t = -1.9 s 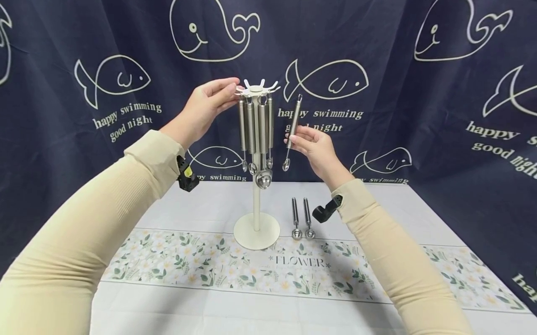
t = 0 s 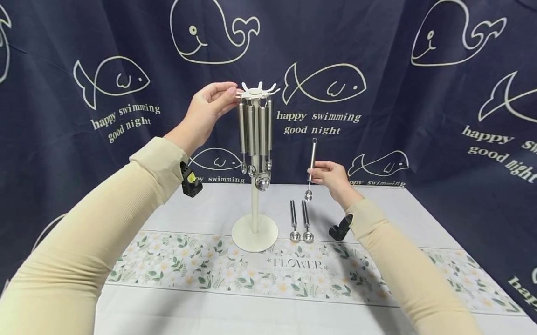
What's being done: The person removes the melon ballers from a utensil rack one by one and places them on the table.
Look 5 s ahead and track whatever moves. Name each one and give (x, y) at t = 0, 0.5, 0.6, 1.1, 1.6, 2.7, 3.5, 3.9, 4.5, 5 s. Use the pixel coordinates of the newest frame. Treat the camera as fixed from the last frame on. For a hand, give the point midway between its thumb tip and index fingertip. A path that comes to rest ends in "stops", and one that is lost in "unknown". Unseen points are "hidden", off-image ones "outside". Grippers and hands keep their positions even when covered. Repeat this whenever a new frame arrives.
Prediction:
small steel melon baller: (312, 168) (313, 181) (314, 184) (316, 197) (319, 206) (319, 215) (318, 218) stops
right hand: (316, 167) (318, 179) (319, 181) (320, 195) (323, 203) (325, 213) (323, 217) stops

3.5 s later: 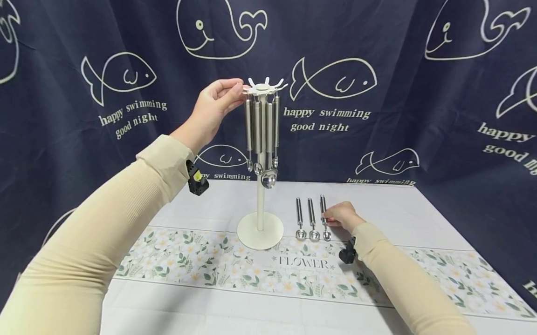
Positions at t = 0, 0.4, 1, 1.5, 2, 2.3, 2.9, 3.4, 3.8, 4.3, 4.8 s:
right hand: (330, 216) (332, 216) (332, 217) (331, 217) (331, 216) (335, 209) (327, 200) (314, 189) (312, 171) (293, 147) (282, 136)

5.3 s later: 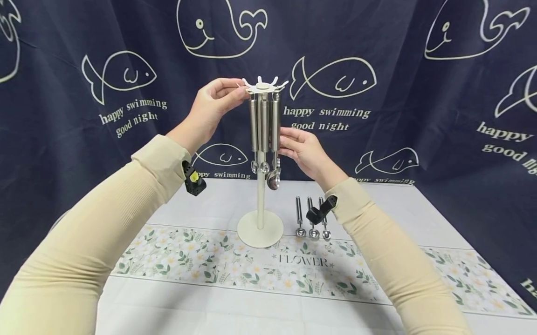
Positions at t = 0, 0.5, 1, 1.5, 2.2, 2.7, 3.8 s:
small steel melon baller: (278, 131) (287, 121) (294, 125) (300, 129) (311, 145) (319, 158) (333, 174)
right hand: (282, 133) (289, 129) (296, 132) (302, 136) (314, 150) (323, 162) (338, 176)

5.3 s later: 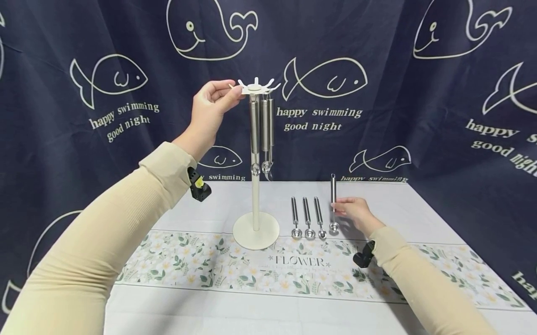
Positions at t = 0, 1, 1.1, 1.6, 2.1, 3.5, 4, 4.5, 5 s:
small steel melon baller: (333, 203) (332, 215) stops
right hand: (339, 204) (340, 215) (340, 216) (340, 217) (341, 217) (345, 209) (337, 186) (319, 174) (297, 155)

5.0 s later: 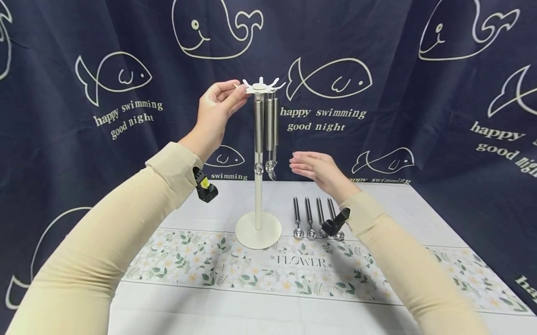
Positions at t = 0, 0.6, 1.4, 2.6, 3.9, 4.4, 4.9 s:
large steel melon baller scoop: (275, 137) (275, 137) (276, 137) (289, 130) (312, 151) (322, 159) (334, 168)
right hand: (300, 155) (283, 142) (283, 137) (294, 132) (319, 153) (328, 160) (340, 168)

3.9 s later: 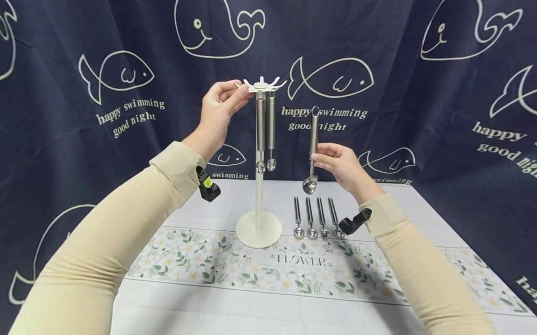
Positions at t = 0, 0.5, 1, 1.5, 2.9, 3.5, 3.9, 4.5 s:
large steel melon baller scoop: (313, 151) (323, 159) (335, 167) (347, 178) (349, 214) (348, 219) stops
right hand: (320, 153) (329, 160) (341, 167) (353, 176) (355, 210) (355, 215) stops

